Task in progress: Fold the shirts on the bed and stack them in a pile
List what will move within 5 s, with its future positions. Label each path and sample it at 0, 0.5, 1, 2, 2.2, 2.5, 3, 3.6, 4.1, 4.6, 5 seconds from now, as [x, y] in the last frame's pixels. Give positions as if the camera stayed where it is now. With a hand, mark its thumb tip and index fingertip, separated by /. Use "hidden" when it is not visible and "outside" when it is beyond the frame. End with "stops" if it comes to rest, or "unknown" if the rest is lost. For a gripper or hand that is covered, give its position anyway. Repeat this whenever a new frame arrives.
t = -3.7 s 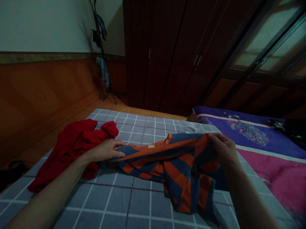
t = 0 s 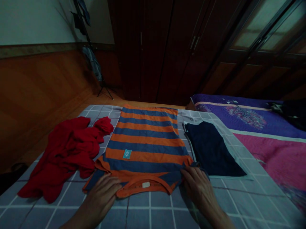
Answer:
orange and blue striped T-shirt: [146, 148] [148, 155] [149, 156] [147, 147] stops
left hand: [114, 195]/[124, 188] [116, 209]/[117, 214] [117, 184]/[124, 175] [136, 112]/[135, 112] [131, 108]/[129, 107] [129, 110]/[127, 108] [144, 120]/[146, 118] [125, 120]/[127, 117] [108, 148]/[108, 149] [126, 113]/[123, 111] [127, 110]/[125, 108]
right hand: [187, 176]/[180, 171] [199, 203]/[192, 204] unknown

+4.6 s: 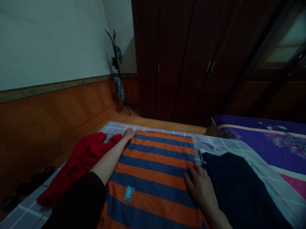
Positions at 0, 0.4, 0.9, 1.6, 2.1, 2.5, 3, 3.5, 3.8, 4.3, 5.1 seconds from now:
orange and blue striped T-shirt: [157, 176] [156, 176] [158, 177] [153, 178] [153, 179] [153, 178] [151, 179] [149, 180] [150, 180] stops
left hand: [137, 132]/[135, 131] [139, 129]/[137, 128] [121, 152]/[123, 149] [95, 195]/[93, 199] [90, 200]/[89, 189] [89, 207]/[89, 196] [84, 204]/[81, 206] [83, 200]/[90, 186] [94, 223]/[110, 194] outside/[101, 225] outside
right hand: [187, 173]/[188, 166] [187, 173]/[188, 166] [186, 173]/[187, 166] [159, 196]/[157, 180] outside/[98, 211] outside/[91, 217] outside/[87, 228] outside outside [107, 204]/[106, 187] [116, 187]/[118, 190]

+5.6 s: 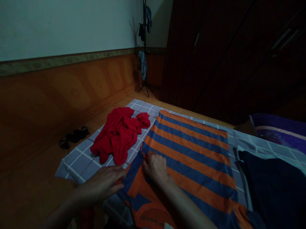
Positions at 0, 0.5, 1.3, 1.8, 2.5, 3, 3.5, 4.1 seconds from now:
orange and blue striped T-shirt: [181, 162] [182, 167] [183, 170] [184, 171] [181, 169] stops
left hand: [122, 182]/[124, 183] [142, 176]/[148, 160] outside outside [259, 225]/outside [256, 223]/[268, 225] [247, 213]/[253, 217] [229, 194]/[234, 199]
right hand: [147, 159]/[148, 158] [197, 187]/[194, 178] outside outside outside outside outside outside

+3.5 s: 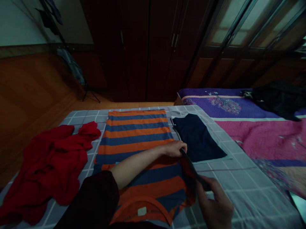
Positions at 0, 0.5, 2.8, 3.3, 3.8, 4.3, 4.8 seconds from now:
orange and blue striped T-shirt: [140, 154] [137, 156] [131, 153] [138, 151] stops
left hand: [181, 154]/[184, 155] [171, 150]/[174, 151] [88, 221]/[93, 220] [87, 227]/[99, 219] outside/[103, 219] [89, 220]/[103, 217] [92, 216]/[101, 216]
right hand: [196, 181]/[196, 178] [174, 191]/[170, 186] unknown

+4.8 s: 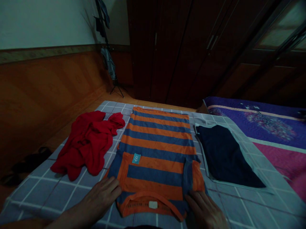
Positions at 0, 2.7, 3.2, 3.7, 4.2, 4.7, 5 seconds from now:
orange and blue striped T-shirt: [157, 153] [161, 156] [160, 142] [159, 141] stops
left hand: [111, 193]/[118, 197] [124, 143]/[132, 144] [144, 117]/[142, 118] [140, 115]/[142, 115] [158, 131]/[160, 125] [154, 129]/[152, 120] [150, 127]/[149, 119]
right hand: [197, 204]/[185, 197] [196, 158]/[194, 160] [186, 124]/[185, 126] [188, 122]/[188, 122] [162, 133]/[166, 125] [173, 132]/[179, 125] unknown

